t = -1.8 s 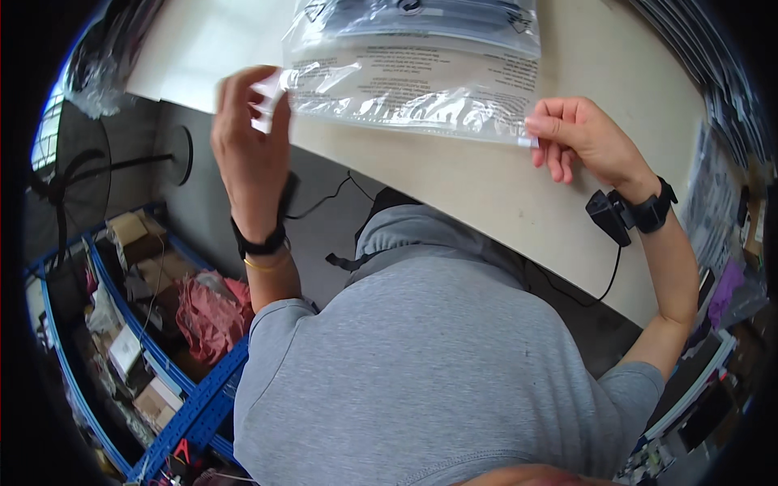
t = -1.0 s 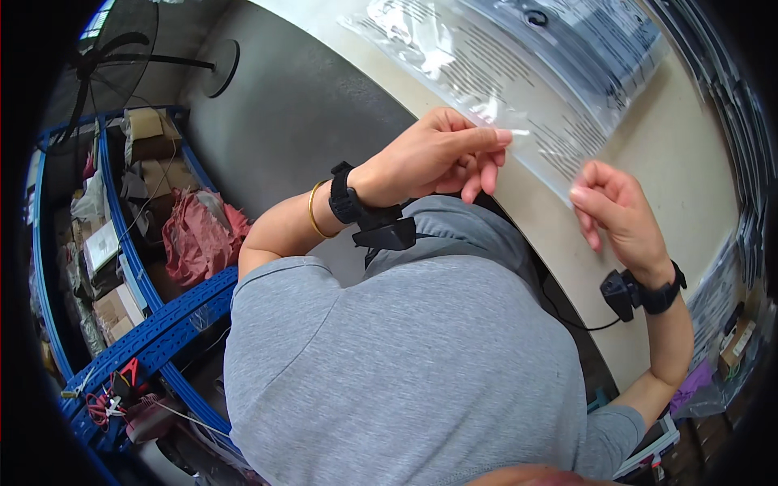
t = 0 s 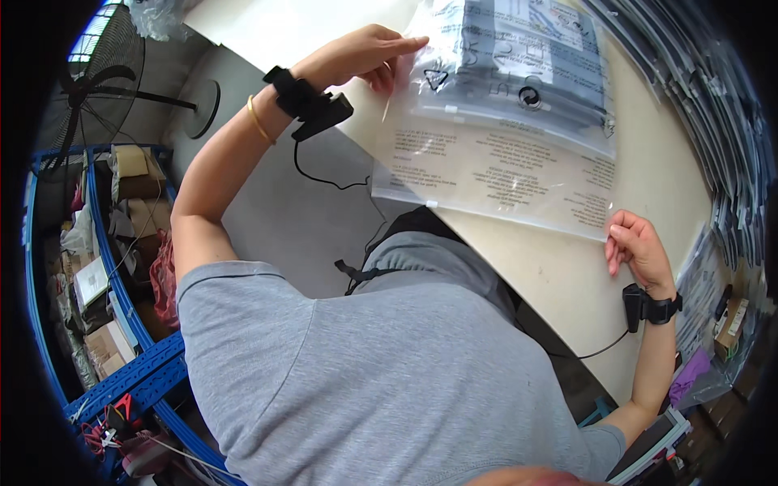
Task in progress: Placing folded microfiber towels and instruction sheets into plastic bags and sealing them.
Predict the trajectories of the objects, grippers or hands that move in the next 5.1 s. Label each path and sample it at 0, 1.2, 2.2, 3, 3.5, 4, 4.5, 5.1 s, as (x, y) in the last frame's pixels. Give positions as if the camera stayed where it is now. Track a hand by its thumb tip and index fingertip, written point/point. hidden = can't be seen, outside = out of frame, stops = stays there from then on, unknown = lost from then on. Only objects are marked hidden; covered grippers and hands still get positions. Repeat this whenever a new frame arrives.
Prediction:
clear zip bag filled with towels: (504, 103) outside outside outside outside stops
clear zip bag with printed warnings: hidden hidden hidden hidden (713, 294) (713, 294) (701, 309) (709, 244)
left hand: (420, 51)/(405, 69) outside outside outside outside outside outside (567, 191)/(637, 189)
right hand: (613, 225)/(612, 236) (622, 222)/(617, 229) (627, 224)/(619, 229) (625, 226)/(615, 232) (666, 240)/(666, 234) (680, 282)/(688, 283) (692, 285)/(693, 296) (606, 275)/(614, 273)

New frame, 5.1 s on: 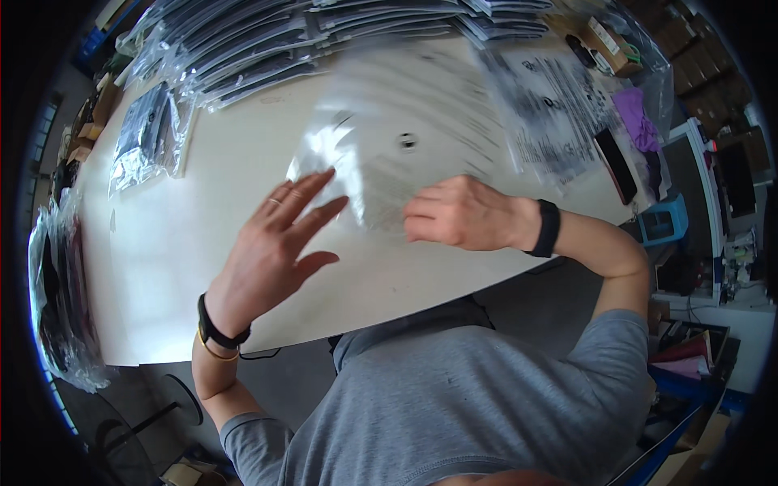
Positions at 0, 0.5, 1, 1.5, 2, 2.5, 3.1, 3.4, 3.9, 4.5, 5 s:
clear zip bag with printed warnings: (407, 134) (350, 144) (343, 161) (342, 164) (351, 187) (344, 180) (363, 169) (365, 176) (388, 172) (372, 204) (386, 169)
left hand: (325, 251)/(340, 196) (351, 231)/(347, 217) (363, 231)/(352, 226) (359, 241)/(352, 235) (391, 255)/(380, 251) (332, 245)/(335, 235) (345, 265)/(365, 240) (373, 221)/(403, 179) (318, 189)/(345, 122) (308, 127)/(318, 78) (330, 254)/(347, 194)
right hand: (424, 228)/(424, 222) (439, 190)/(428, 181) (406, 219)/(403, 209) (495, 163)/(494, 154) (487, 179)/(485, 169) (500, 179)/(504, 178) (504, 184)/(497, 167) (485, 191)/(471, 163) (472, 194)/(466, 182) (464, 162)/(447, 147) (499, 155)/(492, 155)

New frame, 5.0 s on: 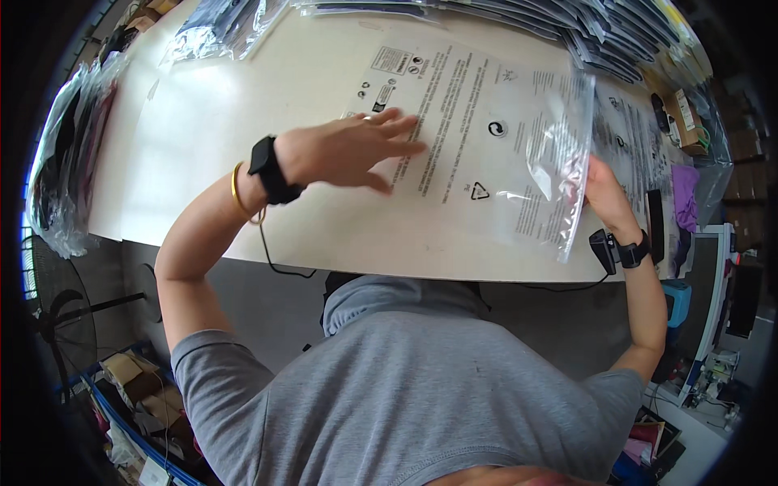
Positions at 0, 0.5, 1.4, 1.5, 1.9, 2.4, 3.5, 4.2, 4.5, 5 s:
clear zip bag with printed warnings: (468, 134) (391, 125) (339, 107) stops
packaged charcoal microfiber towel: hidden hidden outside outside (464, 109) (443, 97) (438, 101) (442, 99) (446, 98) (444, 93)
left hand: (380, 189)/(423, 139) (397, 223)/(444, 170) (394, 201)/(420, 143) (421, 184)/(434, 111) (439, 149)/(448, 111) (392, 151)/(400, 91) (358, 171)/(370, 130) (373, 145)/(377, 142) (371, 150)/(373, 149) (369, 153)/(372, 146)
right hand: (569, 169)/(562, 167) (508, 169)/(505, 175) outside (670, 4)/(670, 2) (463, 209)/(467, 191) (471, 168)/(465, 117) (470, 164)/(465, 122) (476, 171)/(473, 125) (475, 168)/(473, 125) (486, 153)/(483, 115)

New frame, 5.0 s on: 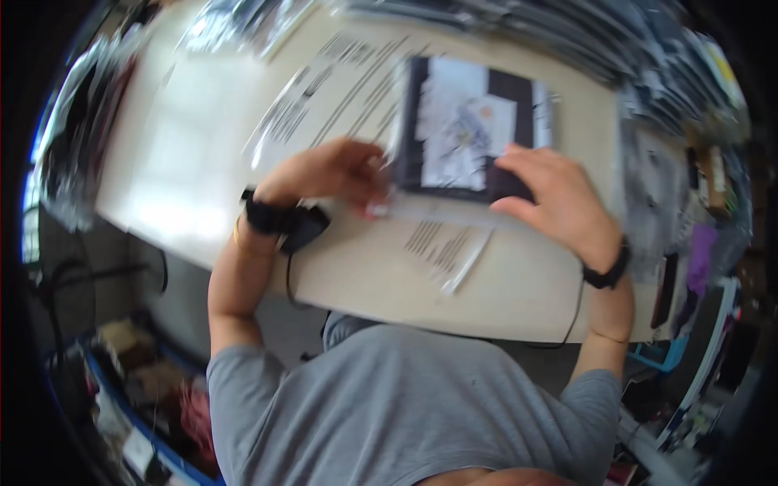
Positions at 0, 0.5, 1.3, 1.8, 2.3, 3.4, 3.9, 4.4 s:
clear zip bag with printed warnings: (353, 122) (353, 122) (353, 122) (353, 122) (353, 122) (353, 122) (391, 133) (378, 131)
packaged charcoal microfiber towel: (468, 134) (457, 141) (454, 134) (459, 141) (463, 144) (496, 164) (617, 215) (566, 237)
left hand: (380, 192)/(384, 182) (377, 209)/(387, 190) (378, 216)/(389, 188) (376, 215)/(392, 183) (383, 211)/(394, 182) (460, 176)/(471, 170) (489, 242)/(501, 199) (472, 211)/(468, 202)
right hand: (504, 206)/(507, 163) (508, 203)/(510, 164) (463, 217)/(459, 183) (433, 230)/(435, 220) (461, 231)/(461, 214) (536, 258)/(496, 247) (663, 257)/(641, 233) (626, 274)/(601, 253)

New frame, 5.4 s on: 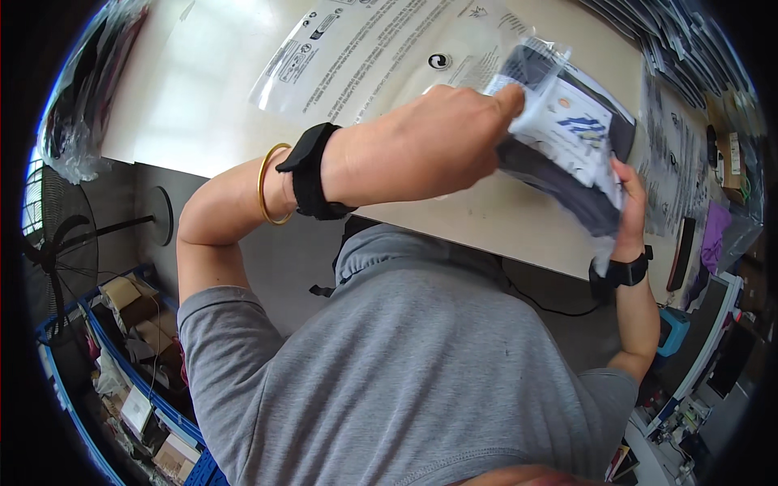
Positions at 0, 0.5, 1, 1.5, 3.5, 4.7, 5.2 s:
clear zip bag with printed warnings: (401, 63) (394, 55) (432, 58) (422, 43) (402, 63) (370, 39) (370, 39)
packaged charcoal microfiber towel: (565, 134) (483, 154) (493, 74) (453, 64) (375, 43) stops
packaged blue-grey microfiber towel: hidden hidden hidden hidden outside (520, 34) (540, 48)
left hand: (481, 139)/(514, 109) (557, 76)/(572, 44) (554, 138)/(570, 111) (544, 83)/(556, 57) (436, 123)/(466, 67) (446, 38)/(459, 5) (461, 63)/(479, 24)
right hand: (616, 164)/(584, 146) (550, 153)/(527, 133) (557, 126)/(534, 106) (523, 117)/(497, 96) outside (610, 149)/(609, 131) (597, 149)/(590, 132)

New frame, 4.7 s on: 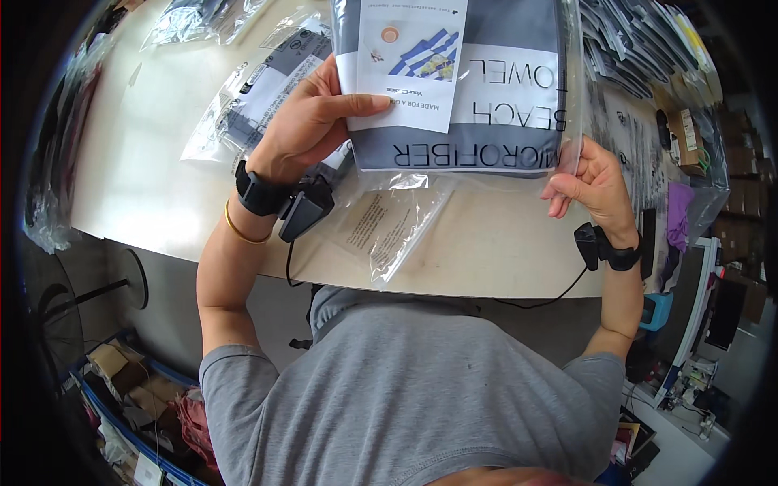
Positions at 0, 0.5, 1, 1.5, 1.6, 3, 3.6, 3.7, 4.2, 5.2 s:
clear zip bag with printed warnings: (298, 152) (298, 152) (298, 152) (340, 134) (339, 133) (318, 131) (309, 172) (303, 165) (289, 170) (331, 182)
packaged blue-grey microfiber towel: (456, 73) (476, 84) (496, 143) (544, 205) (540, 202) (470, 137) (413, 133) (402, 131) (359, 126) (298, 155)
left hand: (380, 101)/(391, 58) (398, 126)/(413, 77) (440, 153)/(443, 107) (429, 201)/(439, 162) (415, 188)/(421, 159) (381, 207)/(382, 186) (478, 208)/(491, 171) (482, 198)/(491, 161) (466, 193)/(464, 158) (360, 240)/(381, 186)
right hand: (555, 177)/(553, 156) (542, 179)/(533, 160) (583, 183)/(564, 163) (614, 241)/(590, 221) (607, 240)/(580, 222) (542, 181)/(516, 170) (496, 179)/(460, 162) unknown

